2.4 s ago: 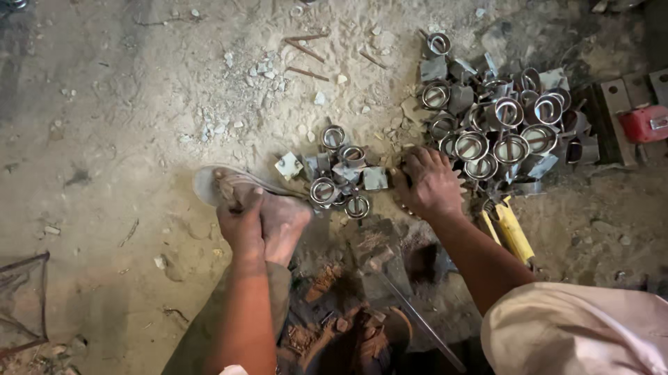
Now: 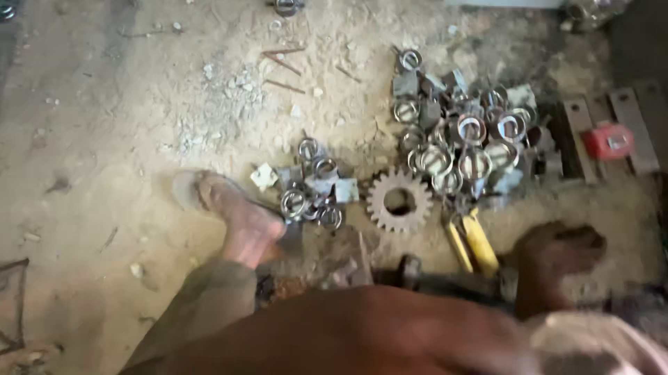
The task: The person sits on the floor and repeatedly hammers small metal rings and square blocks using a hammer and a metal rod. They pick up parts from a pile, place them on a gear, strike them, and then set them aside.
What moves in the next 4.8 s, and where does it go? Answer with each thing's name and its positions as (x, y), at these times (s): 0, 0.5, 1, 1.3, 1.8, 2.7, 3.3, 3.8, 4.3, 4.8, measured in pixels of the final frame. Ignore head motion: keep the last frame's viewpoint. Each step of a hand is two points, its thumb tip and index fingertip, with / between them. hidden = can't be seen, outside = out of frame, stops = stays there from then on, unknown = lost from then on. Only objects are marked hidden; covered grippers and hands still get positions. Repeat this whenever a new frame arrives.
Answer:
small metal-handled hammer: (364, 258) (364, 258) (364, 258) (364, 258) (364, 258) (364, 258) outside hidden outside outside
metal ring with square plate: (285, 6) (285, 6) (280, 5) (303, 50) (303, 48) (355, 293) (293, 353) (327, 369) outside (379, 281)
right hand: (559, 231)/(576, 232) (564, 209)/(564, 218) (548, 205)/(563, 208) (547, 213)/(560, 221) (554, 218)/(560, 228) (599, 352)/(605, 327) (437, 289)/(441, 280) outside outside (455, 328)/(455, 311)

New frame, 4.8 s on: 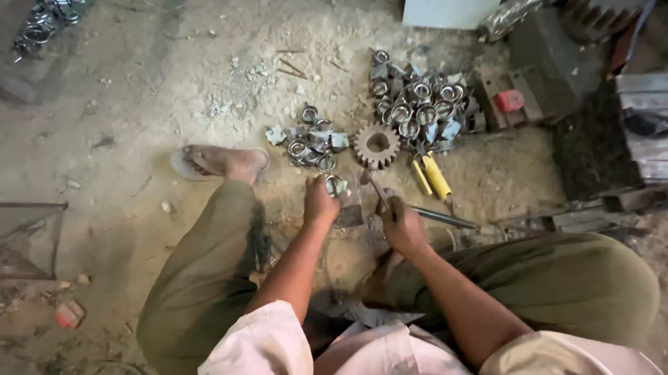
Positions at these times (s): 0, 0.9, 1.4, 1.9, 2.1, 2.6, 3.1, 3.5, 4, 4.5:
small metal-handled hammer: (380, 194) (365, 193) (367, 193) (376, 184) (375, 185) (376, 179) (368, 189) (368, 191) (373, 183) (371, 179)
left hand: (348, 192)/(327, 176) (349, 187)/(333, 165) (353, 189)/(336, 167) (338, 193)/(338, 165) (346, 199)/(332, 166) (344, 192)/(336, 164) (346, 190)/(335, 163) (347, 188)/(335, 165) (339, 190)/(334, 163) (343, 191)/(330, 163)
right hand: (388, 212)/(388, 203) (373, 207)/(372, 180) (375, 204)/(375, 179) (380, 197)/(382, 174) (380, 197)/(381, 175) (380, 195)/(383, 172) (375, 199)/(375, 175) (377, 205)/(373, 183) (379, 196)/(379, 176) (378, 194)/(379, 174)

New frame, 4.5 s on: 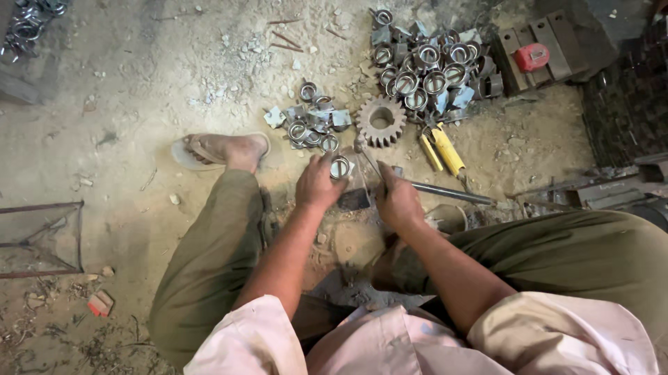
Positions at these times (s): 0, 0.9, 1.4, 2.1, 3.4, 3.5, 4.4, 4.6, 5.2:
small metal-handled hammer: (374, 166) (367, 177) (368, 169) (359, 171) (363, 165) (365, 169) (370, 192) stops
metal ring with square plate: (340, 168) (337, 165) (333, 159) (316, 195) (323, 194) (323, 193) (350, 197) (363, 189) hidden
left hand: (344, 180)/(329, 150) (344, 174)/(331, 149) (342, 165)/(329, 144) (307, 186)/(315, 184) (311, 186)/(325, 183) (311, 182)/(325, 184) (366, 210)/(345, 170) (367, 208)/(343, 169) (352, 200)/(338, 172)
right hand: (381, 184)/(381, 161) (377, 191)/(372, 169) (377, 186)/(373, 165) (376, 188)/(361, 163) (370, 196)/(373, 158) (364, 195)/(367, 162) (354, 193)/(354, 185) (366, 183)/(366, 179) (401, 139)/(400, 142)

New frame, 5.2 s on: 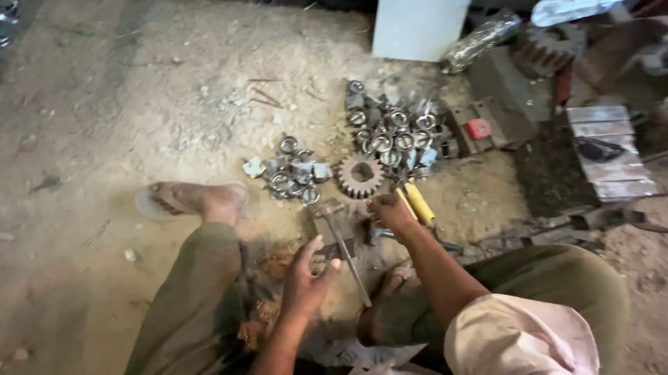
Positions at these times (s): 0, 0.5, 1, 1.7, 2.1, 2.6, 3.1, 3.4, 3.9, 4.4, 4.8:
small metal-handled hammer: (344, 250) (344, 250) (344, 250) (344, 250) (357, 232) (357, 232) (350, 230) (349, 232) (360, 225) (366, 227) (361, 237)
metal ring with square plate: hidden hidden (305, 179) (318, 231) (315, 240) (314, 227) (315, 230) (315, 230) (321, 231) (327, 227) (325, 223)
left hand: (338, 263)/(320, 235) (334, 264)/(325, 249) (324, 270)/(317, 253) (306, 237)/(306, 230) (305, 243)/(305, 238) (308, 231)/(305, 227) (310, 235)/(309, 233) (309, 234)/(308, 231) (319, 239)/(309, 243) (334, 235)/(318, 212) (333, 233)/(317, 208)
right hand: (371, 202)/(370, 205) (319, 176)/(322, 174) (309, 179)/(313, 181) (353, 216)/(351, 223) (362, 245)/(366, 242) (369, 251)/(373, 238) (362, 248)/(366, 239) (360, 250)/(363, 240) (368, 245)/(371, 236) (375, 247)/(380, 243) (374, 256)/(378, 250)

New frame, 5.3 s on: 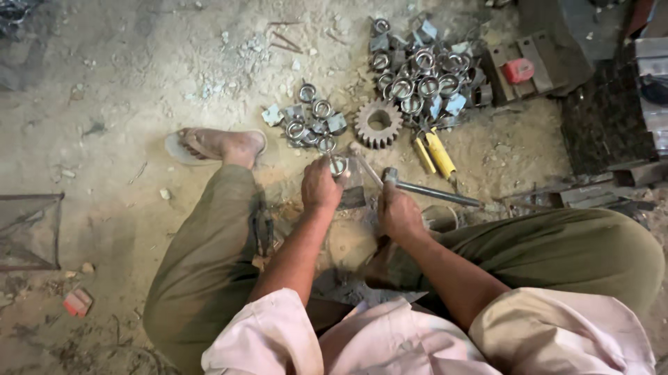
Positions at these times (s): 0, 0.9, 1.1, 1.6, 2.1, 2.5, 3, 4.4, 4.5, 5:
small metal-handled hammer: (373, 174) (382, 166) (381, 167) (379, 169) (376, 169) (368, 183) (365, 183) (350, 190) (350, 190) (333, 161)
metal ring with square plate: (337, 166) (329, 172) (333, 167) (336, 169) (336, 167) (335, 168) (330, 170) (415, 73) (408, 66) hidden
left hand: (346, 174)/(329, 156) (341, 180)/(327, 157) (351, 172)/(327, 156) (342, 178)/(334, 157) (342, 177)/(330, 151) (340, 179)/(328, 155) (337, 180)/(325, 155) (338, 192)/(330, 167) (336, 190)/(327, 167) (296, 143)/(283, 128)
right hand: (382, 200)/(386, 196) (386, 187)/(392, 180) (386, 188)/(391, 180) (385, 190)/(390, 186) (384, 190)/(388, 187) (378, 199)/(382, 194) (376, 199)/(380, 201) (427, 88)/(401, 101) (384, 122)/(377, 125) (339, 182)/(357, 198)

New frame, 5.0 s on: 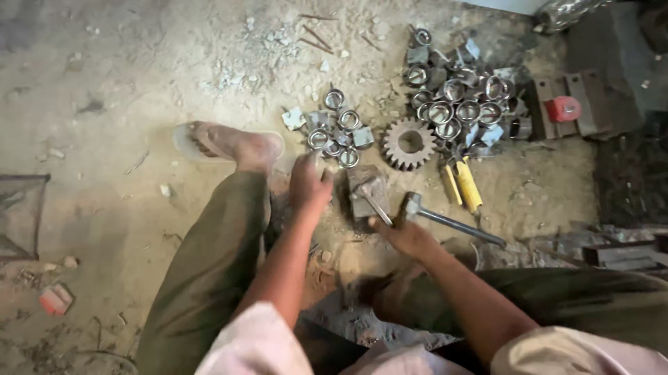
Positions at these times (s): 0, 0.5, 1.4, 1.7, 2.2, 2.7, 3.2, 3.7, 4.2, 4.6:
small metal-handled hammer: (380, 211) (408, 193) (412, 232) (414, 234) (431, 225) (429, 222) (417, 233) (444, 226) (438, 226) (432, 231)
metal ring with square plate: (318, 140) (315, 144) (357, 193) (356, 193) (361, 192) stops
left hand: (331, 170)/(318, 151) (326, 150)/(313, 129) (367, 210)/(361, 183) (369, 212)/(361, 183) (370, 212)/(369, 184) (377, 212)/(364, 185) (381, 212)/(368, 187) (370, 216)/(372, 183) (377, 211)/(366, 183) (379, 213)/(367, 185)
right hand: (374, 222)/(390, 239) (411, 230)/(408, 232) (407, 240)/(407, 214) (407, 238)/(407, 212) (419, 233)/(422, 214) (415, 237)/(417, 213) (412, 244)/(410, 220) (426, 228)/(426, 215) (418, 237)/(423, 221) (416, 236)/(417, 219)

